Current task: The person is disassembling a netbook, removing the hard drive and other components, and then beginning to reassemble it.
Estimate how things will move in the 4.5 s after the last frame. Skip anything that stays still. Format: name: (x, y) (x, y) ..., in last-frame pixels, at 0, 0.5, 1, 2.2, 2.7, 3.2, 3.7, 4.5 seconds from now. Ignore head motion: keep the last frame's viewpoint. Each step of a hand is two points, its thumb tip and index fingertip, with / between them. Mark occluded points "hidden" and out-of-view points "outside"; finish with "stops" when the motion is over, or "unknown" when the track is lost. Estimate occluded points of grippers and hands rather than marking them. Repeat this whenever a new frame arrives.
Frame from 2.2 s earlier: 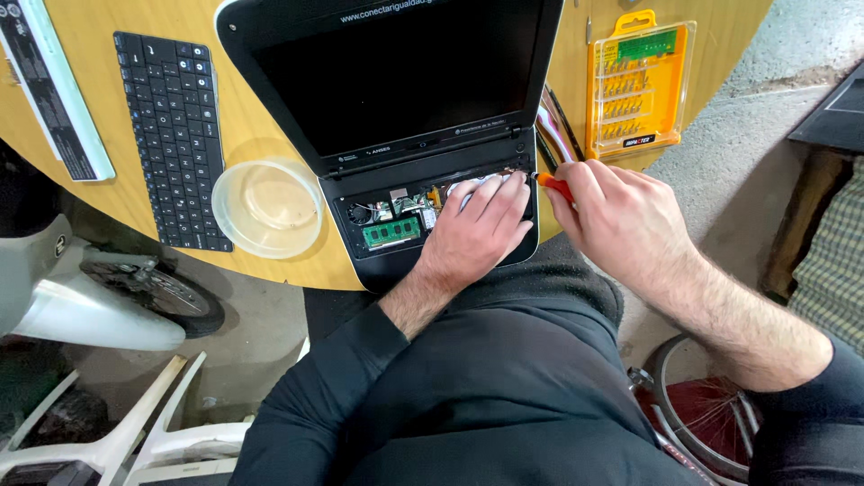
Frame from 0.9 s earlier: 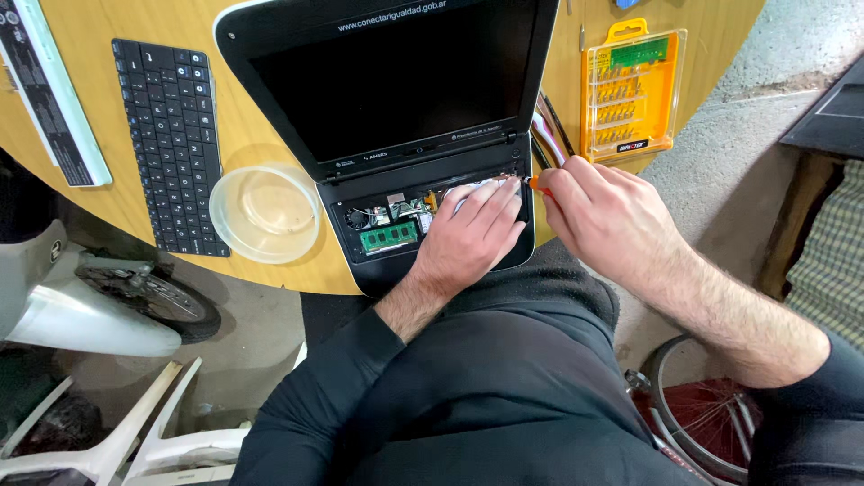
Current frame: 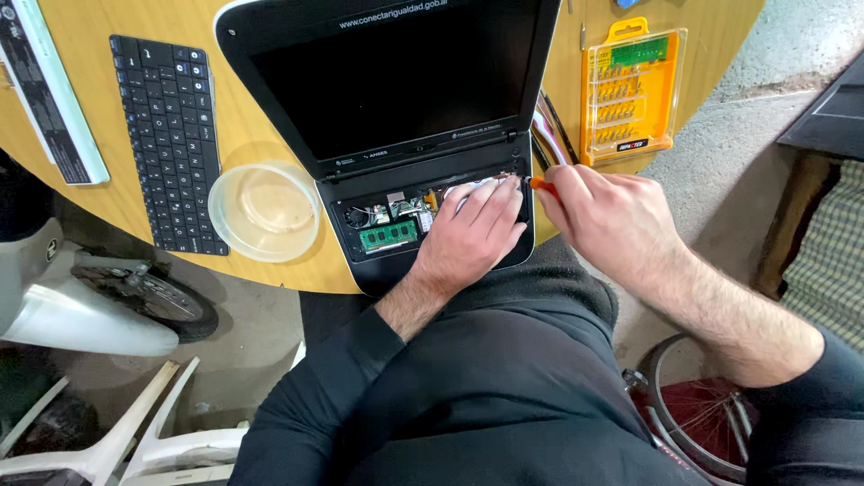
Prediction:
left hand: (524, 225)/(523, 192) (525, 224)/(523, 191) (525, 223)/(525, 192) (526, 222)/(524, 191) (524, 222)/(523, 192) (522, 222)/(523, 191) (522, 222)/(522, 191) (521, 185)/(513, 147)
right hand: (547, 188)/(559, 186) (550, 194)/(569, 201) (549, 191)/(565, 195) (544, 189)/(557, 199) (541, 186)/(561, 203) (540, 189)/(559, 201) (534, 189)/(553, 195) (543, 197)/(553, 192)

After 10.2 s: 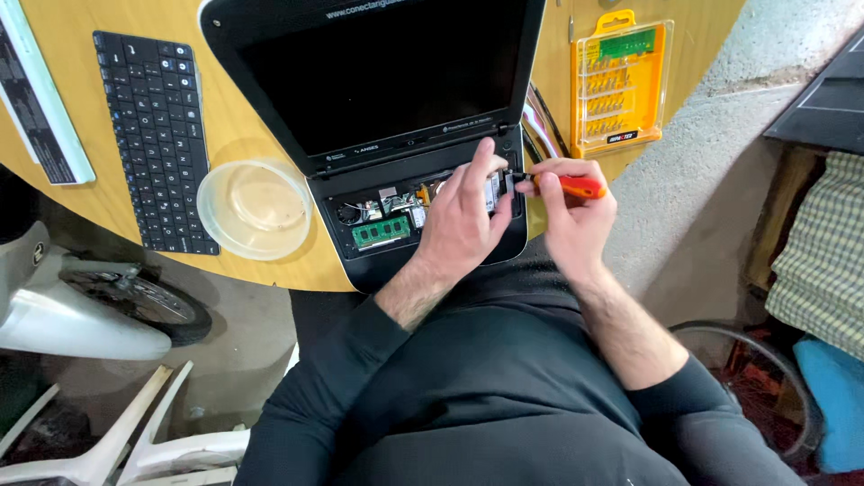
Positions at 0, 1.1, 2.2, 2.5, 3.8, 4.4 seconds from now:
orange-handled screwdriver: (564, 185) (577, 208) (564, 181) (562, 177) (583, 186) (564, 189)
left hand: (504, 193)/(492, 142) (516, 240)/(518, 189) (520, 220)/(511, 191) (519, 214)/(515, 180) (515, 205)/(511, 168) (521, 207)/(513, 175)
right hand: (547, 174)/(546, 175) (562, 196)/(573, 193) (543, 173)/(573, 171) (540, 170)/(572, 169) (559, 175)/(585, 175) (540, 181)/(569, 181)

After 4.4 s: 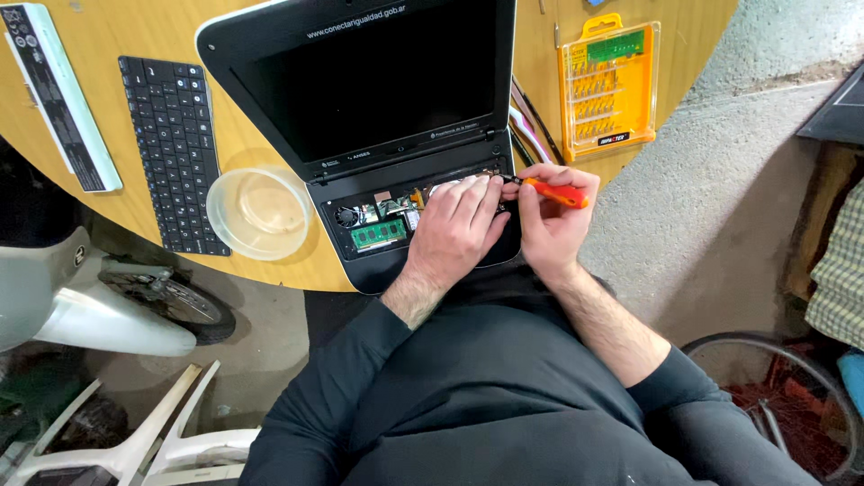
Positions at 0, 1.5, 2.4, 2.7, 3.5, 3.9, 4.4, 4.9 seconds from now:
orange-handled screwdriver: (551, 192) (541, 197) (539, 197) (533, 194) (512, 194) (502, 196) stops
left hand: (510, 210)/(500, 178) (505, 208)/(496, 181) (504, 184)/(491, 148) (504, 179)/(492, 142) (501, 179)/(490, 138) (509, 183)/(494, 140) (504, 179)/(494, 138) (501, 179)/(493, 138)
right hand: (527, 184)/(556, 183) (512, 183)/(538, 189) (508, 186)/(536, 188) (505, 182)/(529, 186) (510, 196)/(521, 192) (510, 202)/(525, 203) (513, 202)/(529, 199) (512, 209)/(520, 202)

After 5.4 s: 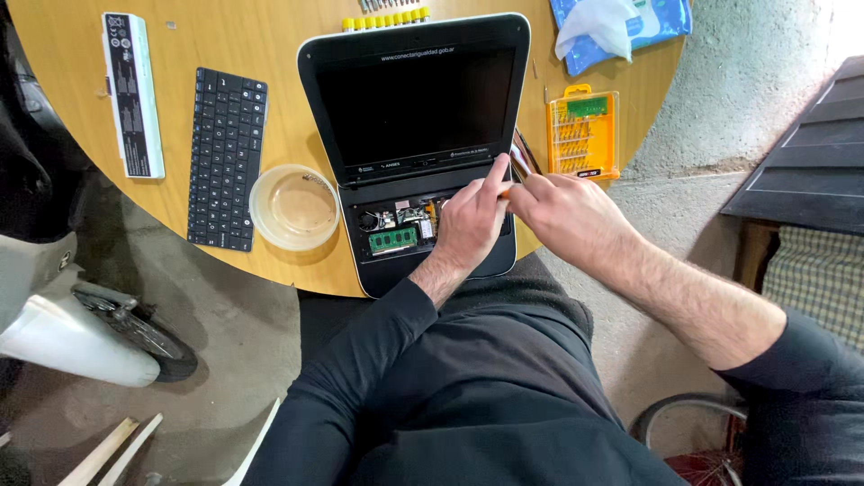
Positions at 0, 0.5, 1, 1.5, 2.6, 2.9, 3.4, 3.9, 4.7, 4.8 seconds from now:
right hand: (513, 205)/(529, 203) (521, 200)/(534, 204) (522, 200)/(532, 202) (531, 197)/(537, 200) (528, 203)/(536, 201) (525, 204)/(530, 201) (528, 196)/(531, 202) stops

